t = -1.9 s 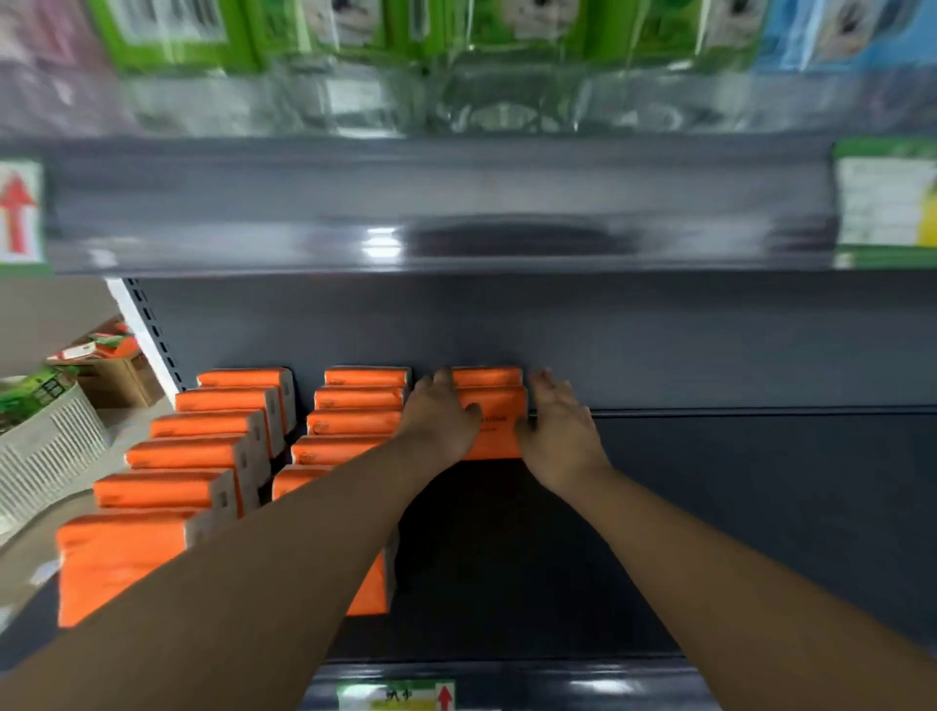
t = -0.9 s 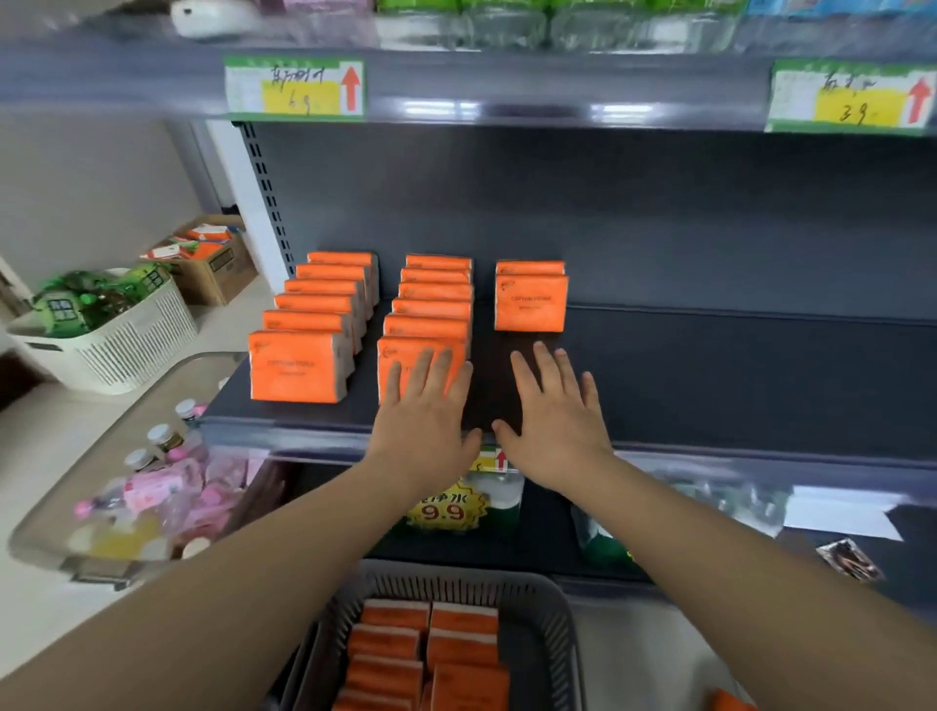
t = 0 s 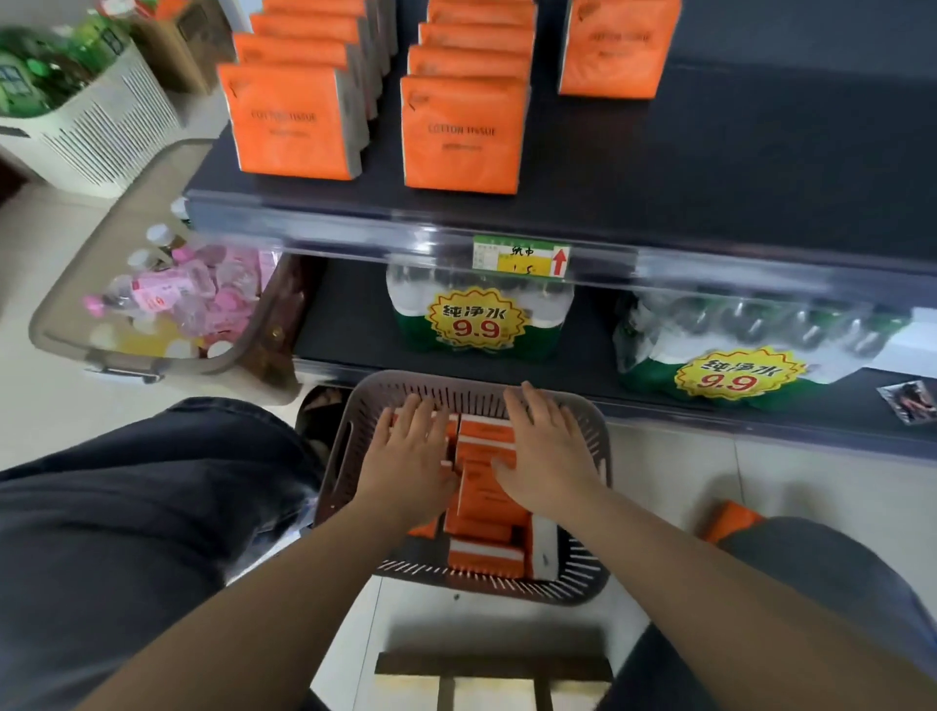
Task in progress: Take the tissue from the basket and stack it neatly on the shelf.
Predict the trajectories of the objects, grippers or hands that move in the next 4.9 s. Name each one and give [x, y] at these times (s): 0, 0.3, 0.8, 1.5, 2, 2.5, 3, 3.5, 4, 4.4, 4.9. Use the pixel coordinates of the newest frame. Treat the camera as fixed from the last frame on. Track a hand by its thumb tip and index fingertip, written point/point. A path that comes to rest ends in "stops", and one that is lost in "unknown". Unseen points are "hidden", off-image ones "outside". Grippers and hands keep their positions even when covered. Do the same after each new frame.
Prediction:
orange tissue pack: [425, 528] [425, 528] [422, 480] [419, 497] [419, 490] [437, 443] [474, 393] [594, 267] [699, 53] outside outside
orange tissue pack: [490, 495] [490, 495] [492, 490] [494, 500] [500, 482] [519, 458] [527, 418] [579, 330] [682, 171] [692, 86] [651, 72]
left hand: [462, 460]/[444, 397] [459, 520]/[437, 444] [413, 522]/[409, 487] [397, 505]/[401, 490] [399, 501]/[401, 485] [423, 442]/[422, 425] [468, 353]/[467, 354] [575, 273]/[539, 234] [660, 125]/[586, 47] [674, 36]/[589, 32] [644, 14]/[579, 13]
right hand: [488, 451]/[507, 380] [495, 490]/[509, 425] [506, 504]/[514, 469] [519, 492]/[519, 474] [522, 478]/[522, 468] [546, 455]/[547, 434] [563, 405]/[559, 383] [617, 305]/[625, 273] [728, 127]/[712, 109] [730, 52]/[727, 43] [681, 43]/[687, 28]

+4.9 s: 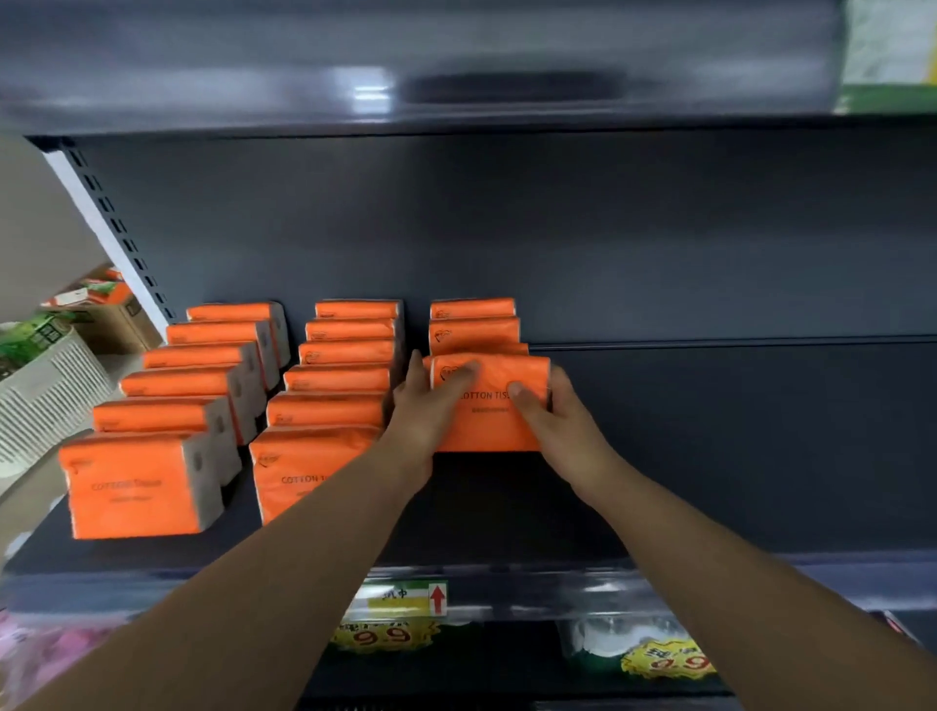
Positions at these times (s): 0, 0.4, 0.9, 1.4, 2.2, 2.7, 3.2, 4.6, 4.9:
left hand: [475, 358]/[431, 342] [471, 357]/[463, 333] [467, 370]/[453, 356] [467, 369]/[455, 353] [427, 453]/[400, 356] [340, 624]/[309, 499] outside/[280, 682] outside outside
right hand: [511, 378]/[516, 360] [503, 374]/[516, 343] [496, 381]/[516, 354] [498, 374]/[522, 338] [459, 450]/[492, 358] [370, 616]/[406, 492] outside/[374, 694] outside outside

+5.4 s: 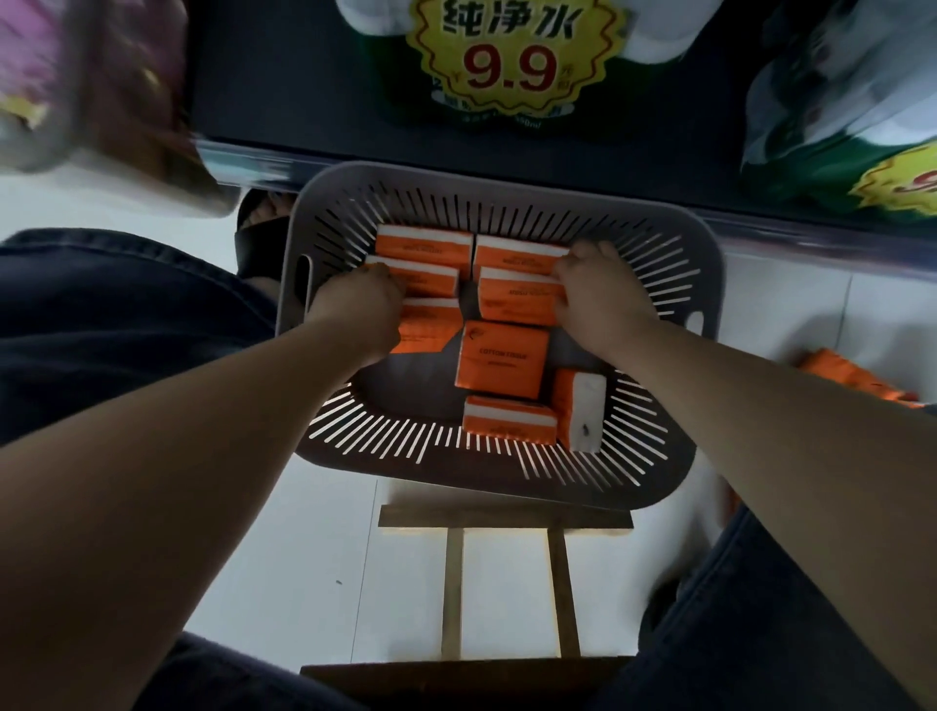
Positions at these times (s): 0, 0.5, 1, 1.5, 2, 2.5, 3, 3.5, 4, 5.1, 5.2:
orange tissue pack: [420, 325] [400, 328] [416, 266] [489, 72] hidden hidden hidden hidden hidden hidden hidden
orange tissue pack: [520, 296] [560, 280] [613, 310] outside hidden hidden hidden hidden hidden hidden hidden
left hand: [387, 319]/[388, 291] [399, 304]/[377, 256] [383, 194]/[363, 162] outside unknown
right hand: [560, 287]/[556, 273] [600, 273]/[597, 247] [676, 252]/[658, 215] unknown

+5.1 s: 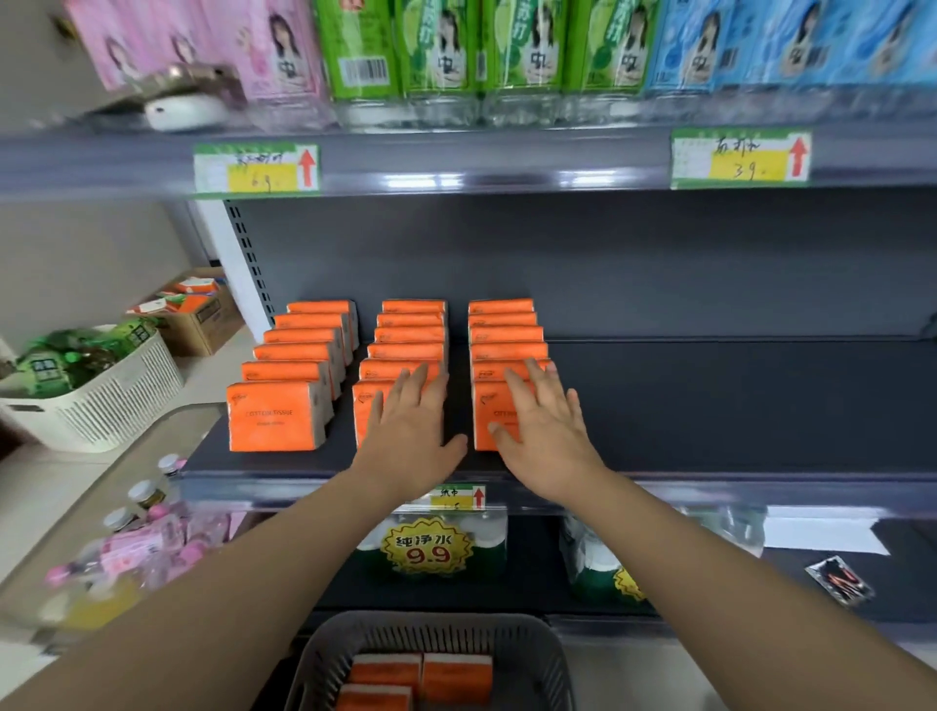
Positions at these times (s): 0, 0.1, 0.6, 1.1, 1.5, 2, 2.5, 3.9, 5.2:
orange tissue pack: [375, 699] [375, 699] [375, 699] [375, 699] [375, 699] [375, 699] outside [367, 705] [389, 554]
orange tissue pack: [457, 677] [457, 677] [457, 677] [457, 677] [457, 677] [457, 677] [452, 680] [468, 657] [446, 593]
left hand: [463, 431]/[443, 363] [453, 446]/[434, 376] [399, 546]/[380, 471] [375, 663]/[365, 586] outside/[354, 651] outside/[365, 683] outside/[362, 685] [351, 687]/[351, 664] [388, 518]/[408, 510]
right hand: [492, 419]/[506, 361] [482, 432]/[497, 371] [430, 527]/[446, 453] [409, 670]/[423, 587] outside/[448, 641] outside/[468, 662] [474, 702]/[471, 653] [485, 645]/[486, 625] [474, 561]/[470, 531]

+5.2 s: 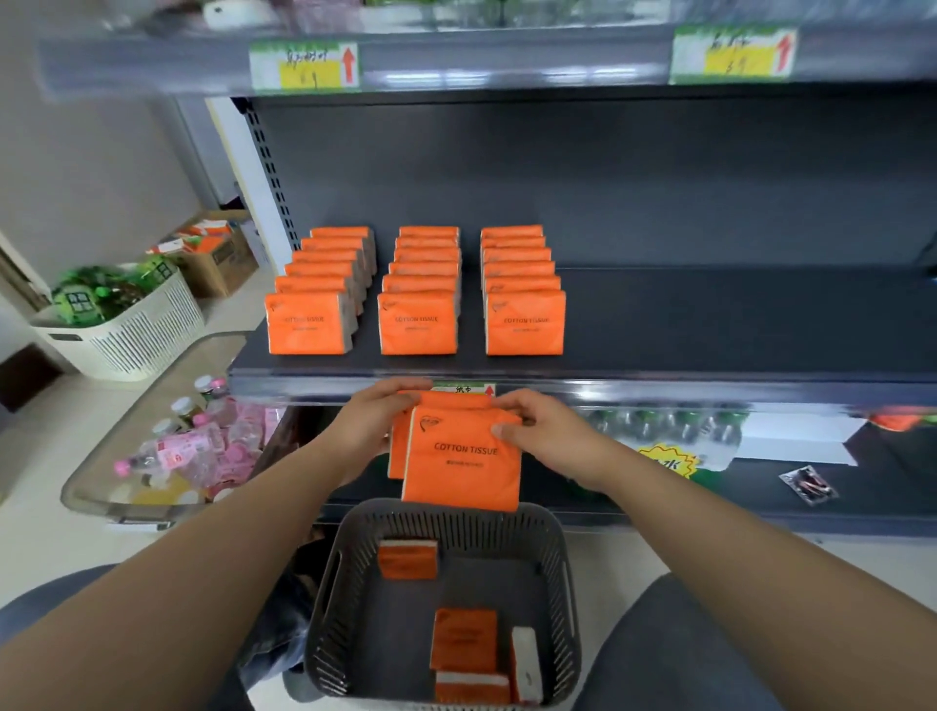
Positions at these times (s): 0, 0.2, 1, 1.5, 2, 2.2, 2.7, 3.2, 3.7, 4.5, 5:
orange tissue pack: [417, 422] [457, 405] [595, 302] [650, 253] [641, 233] [625, 232] [607, 227] stops
orange tissue pack: [464, 457] [488, 446] [619, 354] [664, 300] [646, 275] [630, 271] [610, 264] [604, 266] [603, 267] [609, 261] [609, 261]
left hand: [416, 393]/[433, 387] [458, 370]/[460, 381] [603, 325]/[554, 292] [645, 293]/[636, 271] [638, 262]/[627, 248] [617, 265]/[612, 250] [597, 263]/[587, 241] [592, 263]/[582, 245] [584, 259]/[574, 251] [604, 261]/[605, 217] [558, 339]/[560, 279]
right hand: [490, 422]/[486, 404] [513, 408]/[516, 386] [650, 330]/[642, 322] [695, 277]/[689, 280] [673, 262]/[659, 254] [656, 257]/[644, 248] [637, 256]/[626, 235] [629, 261]/[619, 240] [635, 261]/[630, 242] [644, 264]/[647, 222] [595, 346]/[603, 291]

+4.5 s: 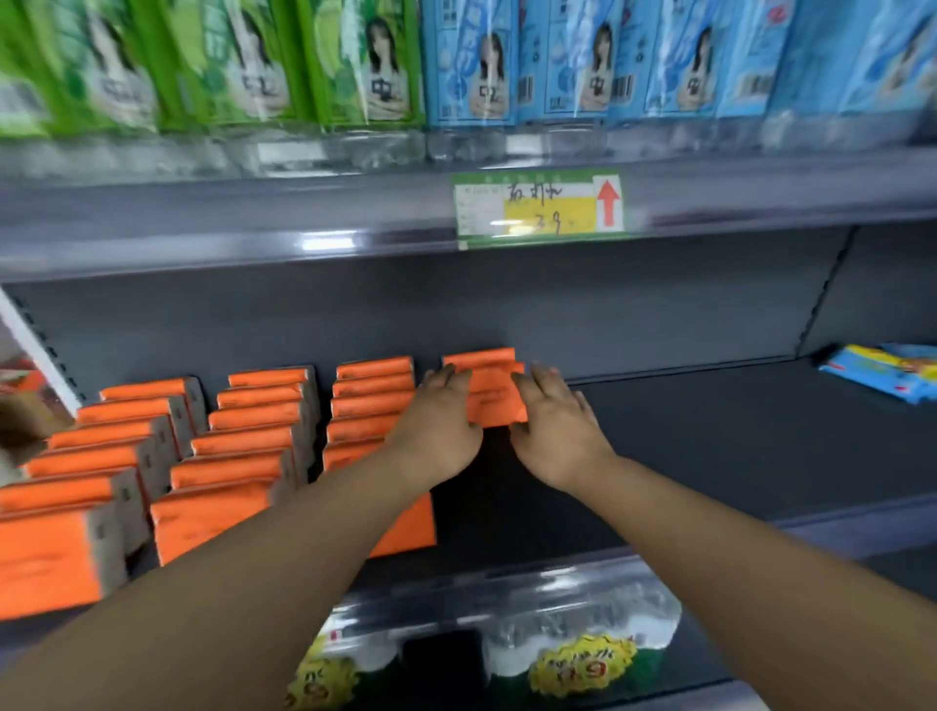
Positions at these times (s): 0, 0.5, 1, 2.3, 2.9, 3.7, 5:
left hand: [469, 421]/[465, 362] [395, 581]/[394, 479] outside outside outside outside outside/[307, 664]
right hand: [517, 420]/[516, 363] [455, 576]/[460, 483] outside outside outside outside outside

